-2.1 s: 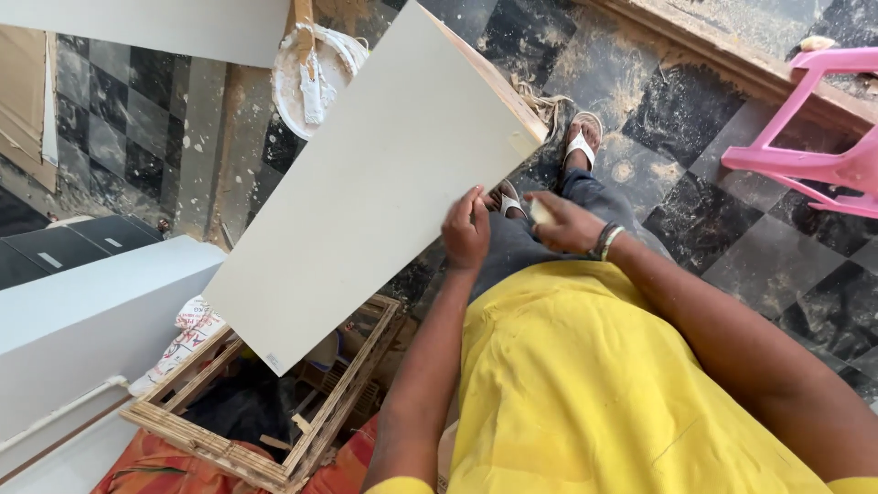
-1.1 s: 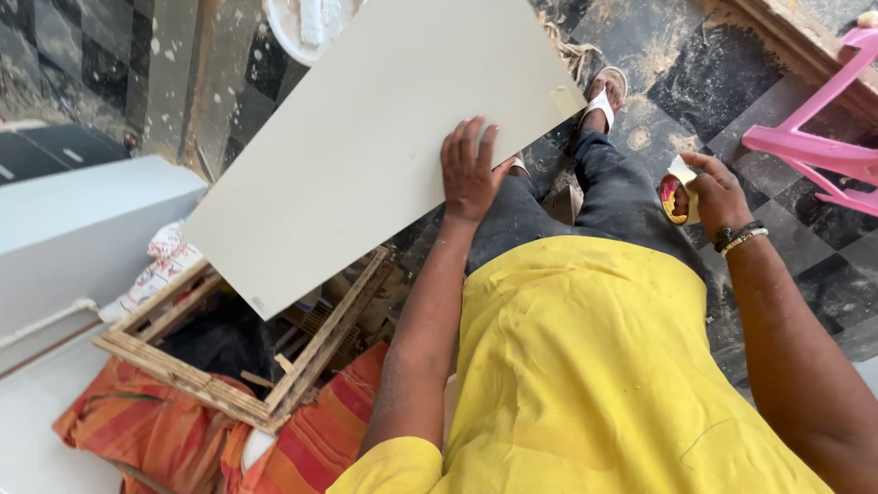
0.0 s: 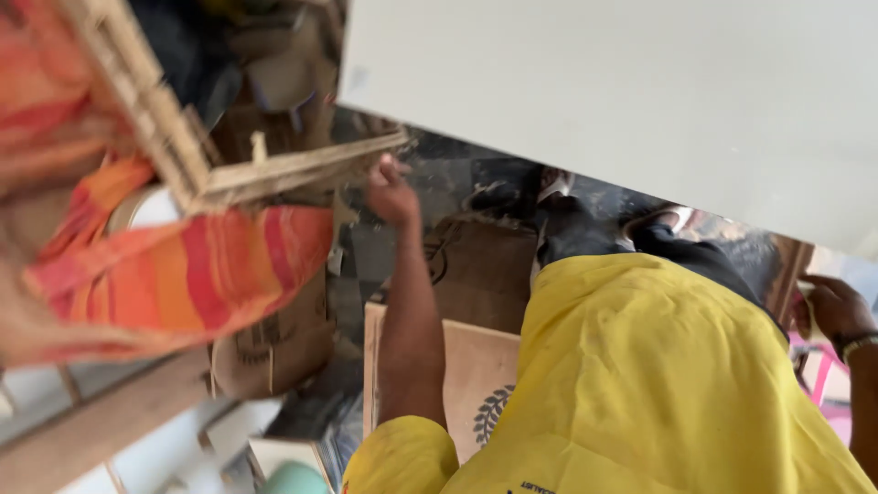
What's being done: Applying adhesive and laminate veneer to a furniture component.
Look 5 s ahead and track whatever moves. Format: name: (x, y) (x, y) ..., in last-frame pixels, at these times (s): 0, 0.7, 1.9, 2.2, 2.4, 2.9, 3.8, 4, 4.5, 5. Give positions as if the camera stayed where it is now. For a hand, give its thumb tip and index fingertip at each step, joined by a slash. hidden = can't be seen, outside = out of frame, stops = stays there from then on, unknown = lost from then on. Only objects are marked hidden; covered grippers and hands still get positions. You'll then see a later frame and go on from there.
roll of masking tape: (801, 314) (760, 291) (673, 293) (676, 292) (673, 289) (657, 274) (739, 294) (786, 291) (791, 283) (796, 280)
left hand: (392, 159)/(402, 166) (454, 116)/(473, 139) (360, 100)/(358, 84) (366, 103)/(362, 88) (367, 101)/(362, 89) (367, 106)/(360, 90) (607, 136)/(603, 132) (784, 239)/(764, 218) (804, 251)/(816, 235) (835, 267)/(827, 259)
right hand: (808, 288)/(794, 275) (763, 275)/(747, 261) (675, 269)/(668, 258) (676, 269)/(671, 261) (673, 267)/(669, 259) (660, 253)/(656, 245) (747, 297)/(752, 285) (793, 296)/(789, 278) (791, 300)/(810, 266) (792, 285)/(819, 256)

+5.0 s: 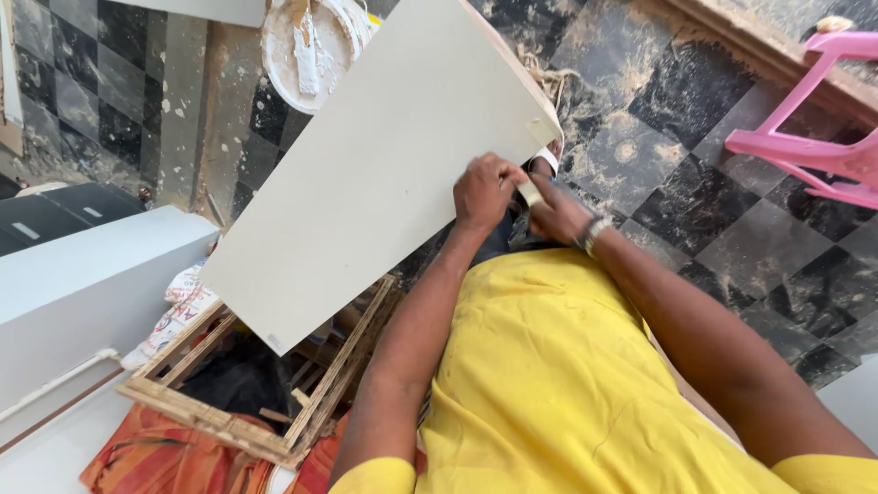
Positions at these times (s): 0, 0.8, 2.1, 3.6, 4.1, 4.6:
roll of masking tape: (531, 196) (527, 196) (527, 202) (474, 258) (503, 230) (494, 220)
left hand: (525, 174)/(516, 175) (529, 164)/(510, 161) (493, 191)/(510, 152) (469, 246)/(470, 247) (476, 179)/(467, 179) (477, 188)/(456, 182)
right hand: (533, 202)/(522, 169) (527, 173)/(518, 177) (523, 175)/(513, 176) (472, 277)/(470, 225) (497, 208)/(490, 206) (491, 199)/(485, 208)

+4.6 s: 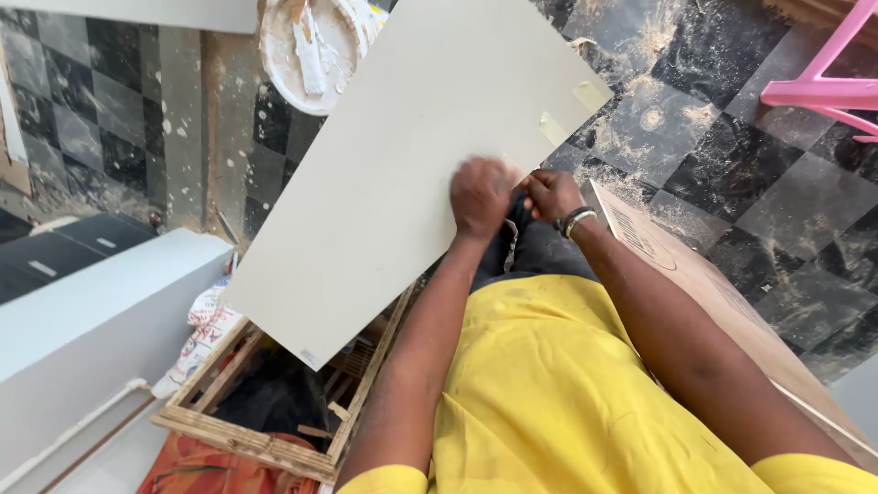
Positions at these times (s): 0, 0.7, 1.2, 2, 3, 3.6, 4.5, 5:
roll of masking tape: (532, 203) (540, 225) (531, 226) (551, 202) (506, 255) (505, 247) (497, 240) (494, 252)
left hand: (516, 169)/(493, 165) (522, 186)/(502, 170) (506, 199)/(509, 163) (511, 193)/(501, 156) (502, 245)/(497, 246) (476, 211)/(467, 213) (487, 212)/(466, 206) (489, 214)/(468, 207)
right hand: (527, 181)/(521, 192) (544, 192)/(531, 198) (525, 196)/(513, 186) (550, 181)/(547, 152) (507, 270)/(494, 221) (488, 223)/(483, 227) (492, 210)/(487, 223) (494, 212)/(489, 222)

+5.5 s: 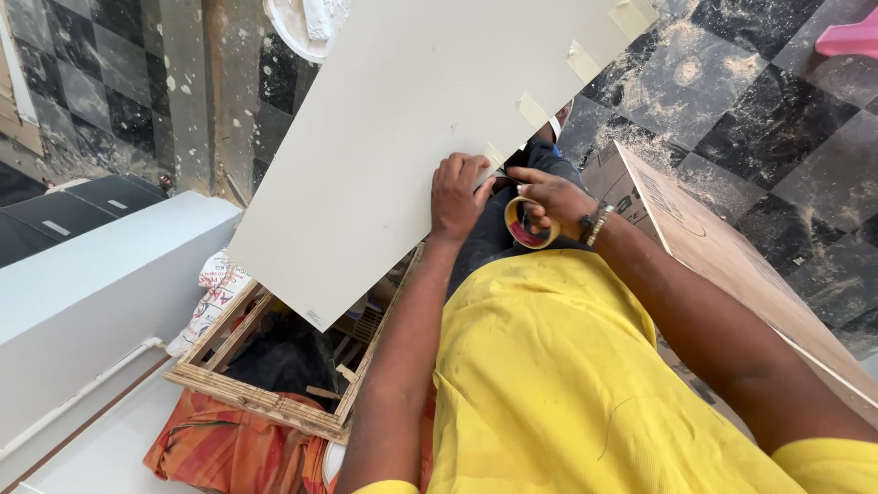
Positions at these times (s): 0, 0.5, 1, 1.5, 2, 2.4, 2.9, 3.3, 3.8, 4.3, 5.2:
roll of masking tape: (531, 222) (525, 188) (573, 198) (543, 162) (549, 178) (553, 199) (668, 339) (556, 243) (548, 157) (716, 191) (716, 200)
left hand: (493, 180)/(483, 167) (479, 190)/(490, 159) (511, 160)/(503, 139) (493, 172)/(495, 140) (494, 174)/(492, 139) (495, 175)/(494, 143) (503, 173)/(489, 145) (483, 185)/(491, 151) (501, 171)/(490, 147) (509, 168)/(492, 147) (478, 218)/(471, 188)
right hand: (524, 186)/(506, 176) (531, 157)/(519, 151) (586, 163)/(566, 155) (529, 145)/(529, 156) (534, 166)/(537, 171) (539, 193)/(545, 192) (654, 322)/(692, 311) (529, 247)/(540, 227) (510, 158)/(513, 155) (694, 180)/(705, 165) (689, 193)/(678, 190)

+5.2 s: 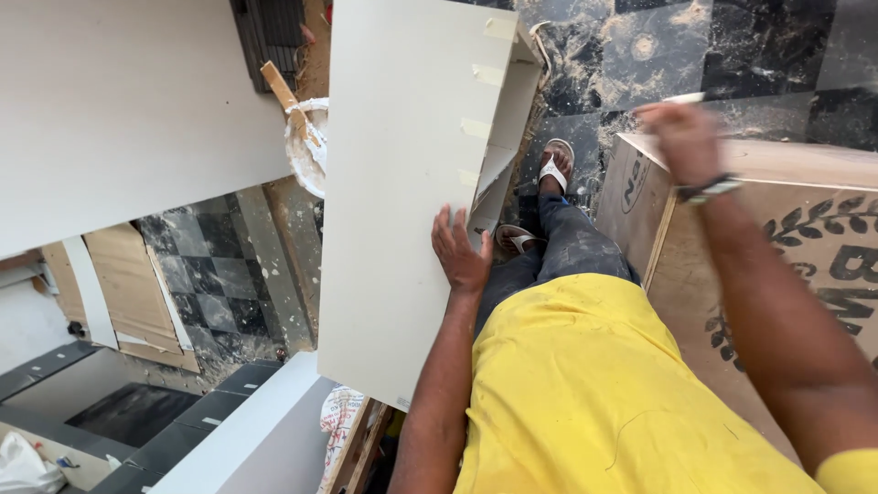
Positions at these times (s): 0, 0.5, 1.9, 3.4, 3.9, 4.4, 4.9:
roll of masking tape: (678, 104) (502, 201) (509, 132) (491, 219) (494, 219) (519, 222) (502, 224)
left hand: (485, 234)/(461, 209) (431, 311)/(422, 307) (447, 312)/(457, 304) (444, 199)/(439, 202) (471, 203)/(452, 206) (471, 204)/(450, 204) (475, 230)/(439, 198)
right hand: (648, 113)/(640, 117) (469, 175)/(480, 178) (497, 138)/(493, 102) (473, 206)/(478, 220) (477, 203)/(481, 216) (498, 201)/(496, 213) (480, 204)/(477, 205)

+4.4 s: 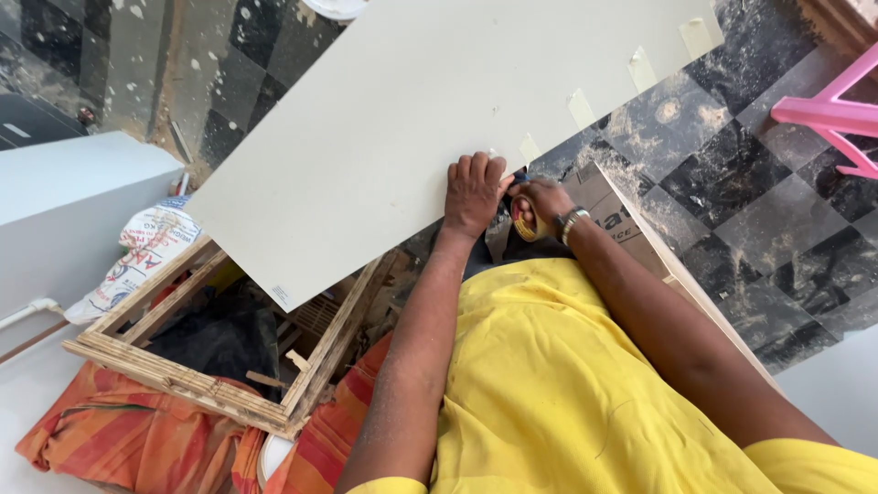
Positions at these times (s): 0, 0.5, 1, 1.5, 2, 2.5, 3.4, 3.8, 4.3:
roll of masking tape: (527, 217) (519, 212) (535, 220) (496, 227) (494, 226) (491, 219) (501, 227) (478, 236) (473, 263)
left hand: (511, 177)/(498, 164) (491, 199)/(495, 153) (484, 195)/(455, 148) (494, 223)/(485, 214) (474, 180)/(464, 177) (481, 190)/(462, 189) (480, 196)/(462, 183) (453, 217)/(459, 186) (452, 237)/(455, 184)
right hand: (524, 184)/(513, 192) (517, 182)/(506, 175) (518, 206)/(518, 200) (492, 236)/(488, 191) (480, 202)/(477, 208) (481, 194)/(476, 205) (500, 195)/(492, 209) (475, 204)/(467, 203) (465, 243)/(466, 227)

